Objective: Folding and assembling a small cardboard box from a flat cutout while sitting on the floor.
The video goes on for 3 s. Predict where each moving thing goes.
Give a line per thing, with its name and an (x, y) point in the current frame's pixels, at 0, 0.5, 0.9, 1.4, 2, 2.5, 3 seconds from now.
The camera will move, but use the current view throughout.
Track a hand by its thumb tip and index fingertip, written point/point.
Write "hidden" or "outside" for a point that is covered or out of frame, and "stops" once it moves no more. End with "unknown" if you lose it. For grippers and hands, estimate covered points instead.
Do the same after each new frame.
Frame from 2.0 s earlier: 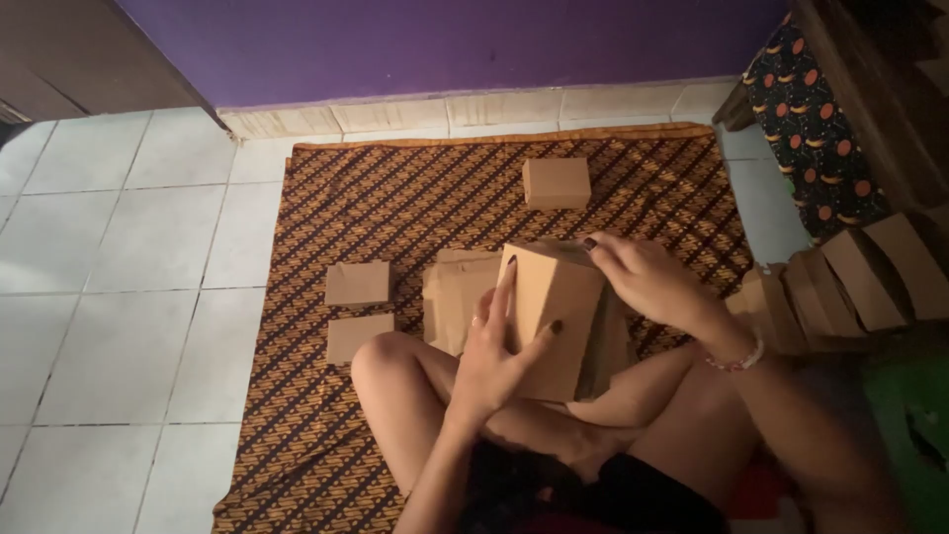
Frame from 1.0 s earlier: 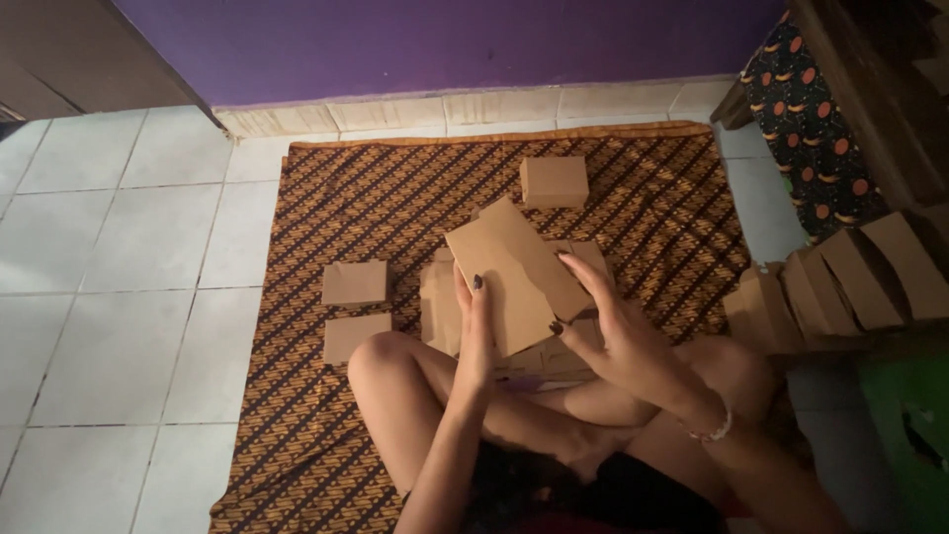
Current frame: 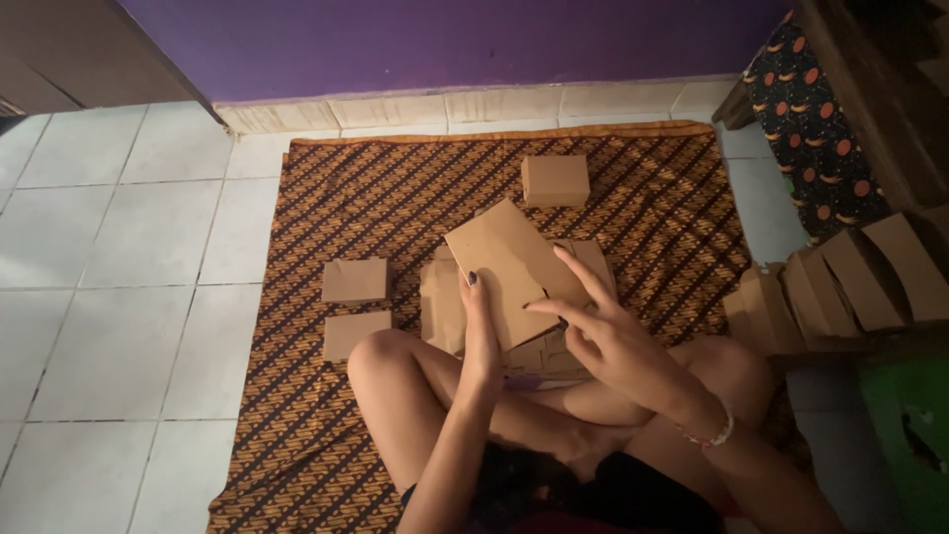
small brown cardboard box: (515, 274) (515, 271) (509, 271) (506, 270) (528, 275) (519, 297) (520, 277)
left hand: (470, 259)/(457, 251) (468, 268)/(459, 265) (474, 266)/(456, 259) (480, 264)/(452, 254) (445, 298)/(441, 276) (484, 302)/(463, 263) (481, 315)/(459, 273)
right hand: (573, 328)/(526, 304) (571, 332)/(530, 305) (570, 331)/(525, 297) (561, 332)/(503, 297) (549, 334)/(557, 292) (570, 375)/(530, 360) (566, 334)/(583, 287)

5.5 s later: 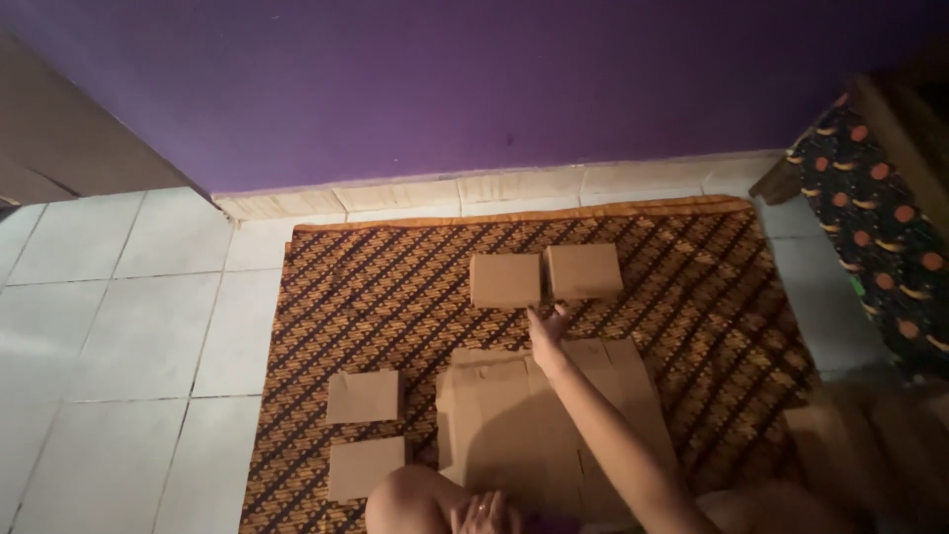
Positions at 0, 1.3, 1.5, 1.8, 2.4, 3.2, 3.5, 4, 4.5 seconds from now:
brown cardboard box cutout with scalloped flaps: (546, 433) (513, 348) (512, 338) (543, 320) (542, 335) (531, 359) (532, 364) (529, 354) (535, 342)
left hand: (505, 502)/(498, 486) (471, 414)/(470, 407) (473, 415)/(472, 407) (474, 413)/(469, 389) (541, 361)/(500, 309) (463, 377)/(492, 338) (460, 372)/(492, 339) (472, 323)/(461, 346) (491, 334)/(486, 317)
right hand: (527, 307)/(543, 309) (589, 351)/(599, 339) (586, 345)/(599, 321) (603, 340)/(613, 310) (542, 415)/(537, 373) (587, 326)/(585, 289) (582, 326)/(575, 317) (573, 325)/(567, 323) (574, 314)/(572, 315)

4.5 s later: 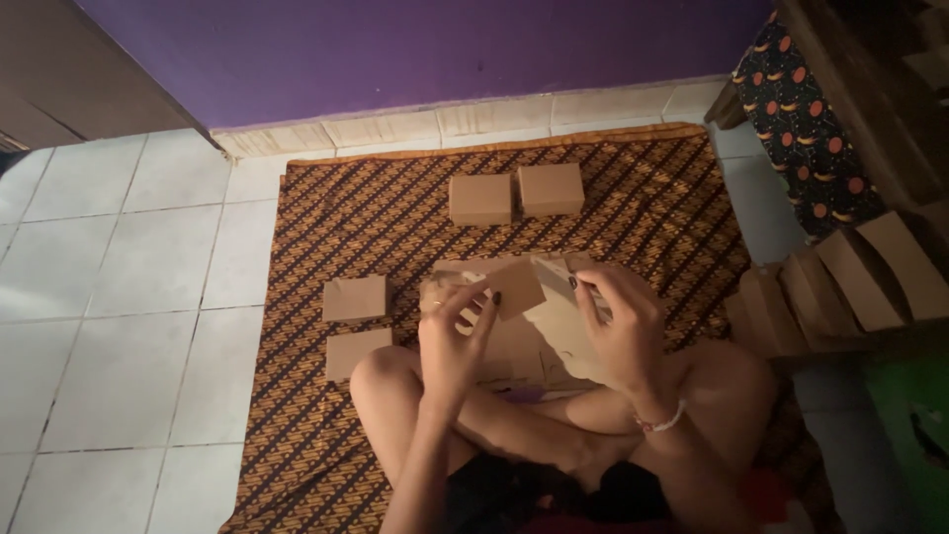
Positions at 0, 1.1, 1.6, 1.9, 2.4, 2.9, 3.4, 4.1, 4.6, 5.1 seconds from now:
brown cardboard box cutout with scalloped flaps: (537, 301) (508, 294) (509, 293) (508, 294) (506, 286) (510, 279) (506, 288) (518, 288) (547, 283) (533, 291)
left hand: (494, 300)/(489, 283) (535, 316)/(526, 286) (539, 315)/(531, 288) (539, 316)/(533, 288) (529, 316)/(520, 288) (534, 316)/(523, 286) (549, 320)/(541, 290) (527, 321)/(538, 300) (448, 307)/(494, 293) (512, 317)/(507, 291)
right hand: (578, 278)/(575, 279) (565, 294)/(568, 289) (561, 298)/(565, 299) (561, 299)/(566, 301) (553, 301)/(555, 297) (554, 302)/(557, 304) (555, 299)/(560, 304) (596, 280)/(601, 286) (641, 271)/(645, 280) (645, 277)/(644, 263)

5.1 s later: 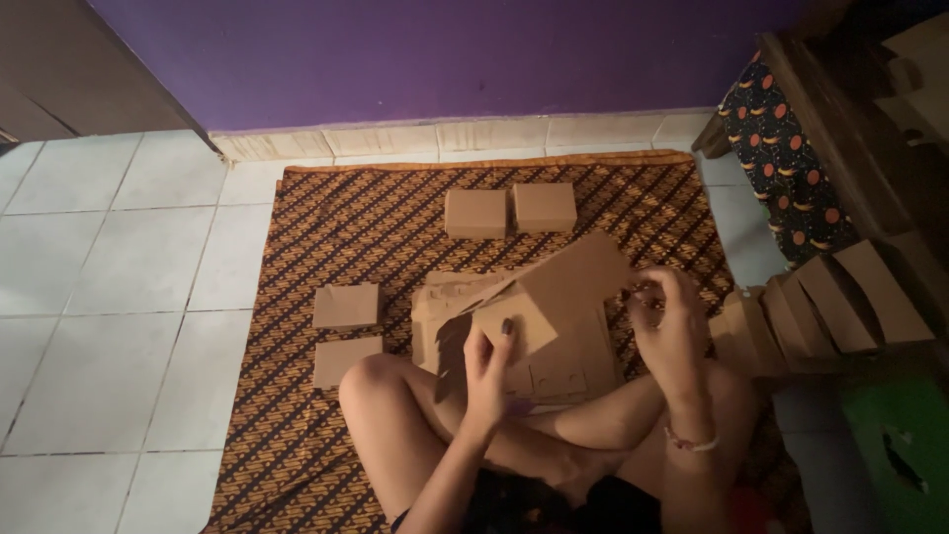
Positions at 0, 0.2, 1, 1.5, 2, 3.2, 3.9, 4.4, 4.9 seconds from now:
brown cardboard box cutout with scalloped flaps: (534, 304) (522, 296) (511, 306) (502, 328) (503, 325) (499, 333) (499, 335) (499, 329) (508, 327)
left hand: (512, 329)/(507, 303) (534, 344)/(533, 336) (552, 361)/(533, 360) (561, 336)/(557, 321) (557, 324)/(563, 325) (545, 318)/(536, 306) (553, 335)/(561, 326) (536, 321)/(550, 312) (563, 332)/(563, 316)
right hand: (643, 295)/(643, 281) (641, 288)/(630, 268) (567, 342)/(555, 334) (573, 306)/(582, 309) (572, 316)/(578, 317) (571, 328)/(582, 332) (581, 317)/(583, 319) (590, 337)/(586, 335) (567, 347)/(555, 319)

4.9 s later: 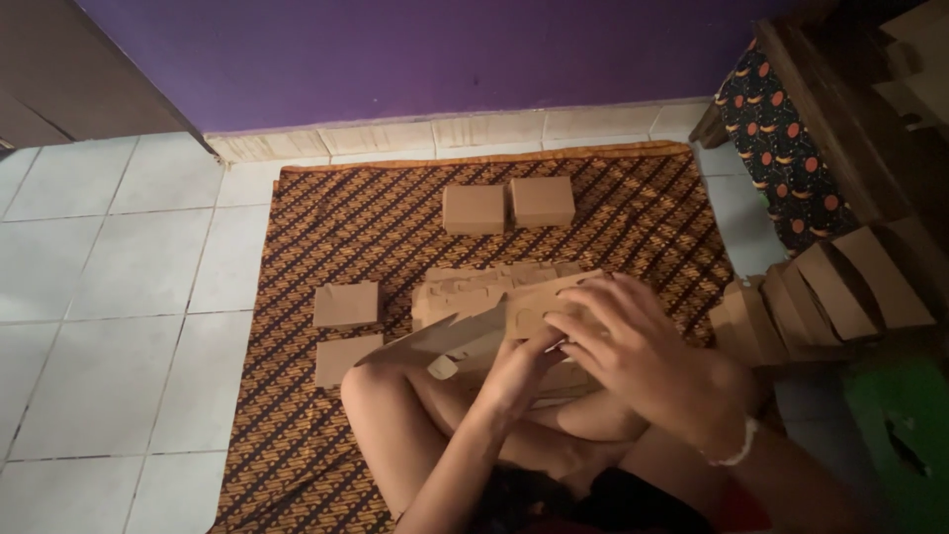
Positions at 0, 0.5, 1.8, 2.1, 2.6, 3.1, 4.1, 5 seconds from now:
brown cardboard box cutout with scalloped flaps: (504, 322) (509, 331) (524, 305) (511, 301) (510, 320) stops
left hand: (559, 326)/(560, 310) (573, 352)/(575, 338) (503, 304)/(509, 297) (528, 311)/(523, 296) (538, 335)/(541, 315) (535, 340)/(527, 313) (535, 342)/(538, 328) (525, 335)/(528, 314)
right hand: (564, 341)/(551, 314) (551, 326)/(546, 330) (576, 283)/(578, 282) (571, 277)/(577, 277) (560, 290)/(565, 291) (562, 289)/(570, 292) (550, 297)/(562, 298) (550, 299)/(558, 303)

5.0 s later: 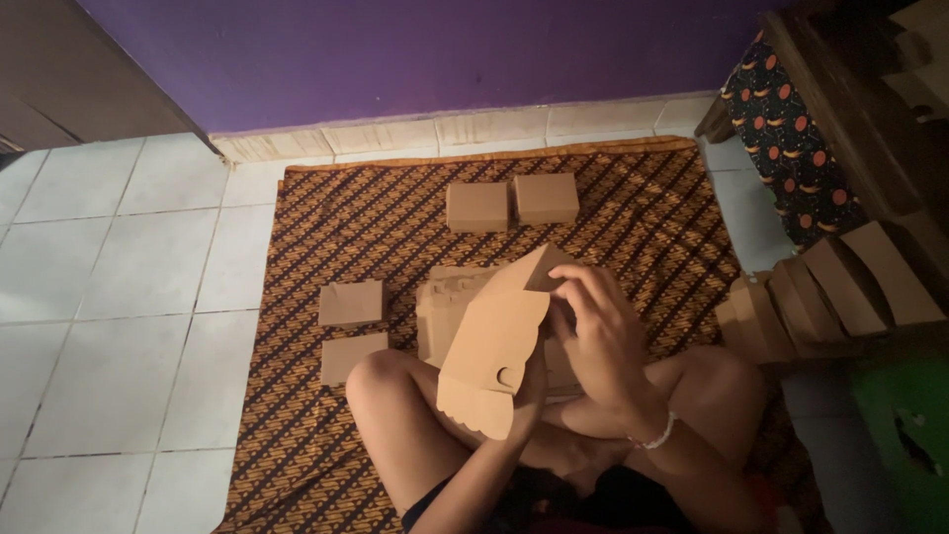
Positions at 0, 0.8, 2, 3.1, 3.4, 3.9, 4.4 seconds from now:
brown cardboard box cutout with scalloped flaps: (507, 322) (503, 290) (491, 293) (520, 305) (522, 310) (522, 311) (527, 327)
left hand: (527, 336)/(530, 315) (476, 285)/(469, 281) (415, 304)/(430, 293) (513, 300)/(516, 301) (493, 289)/(493, 291) (485, 290)/(498, 285) (495, 287)/(515, 303)
right hand: (551, 301)/(558, 305) (559, 318)/(538, 292) (578, 286)/(576, 285) (574, 287)/(571, 280) (578, 292)/(564, 279) (572, 302)/(547, 305) (569, 306)/(542, 308)

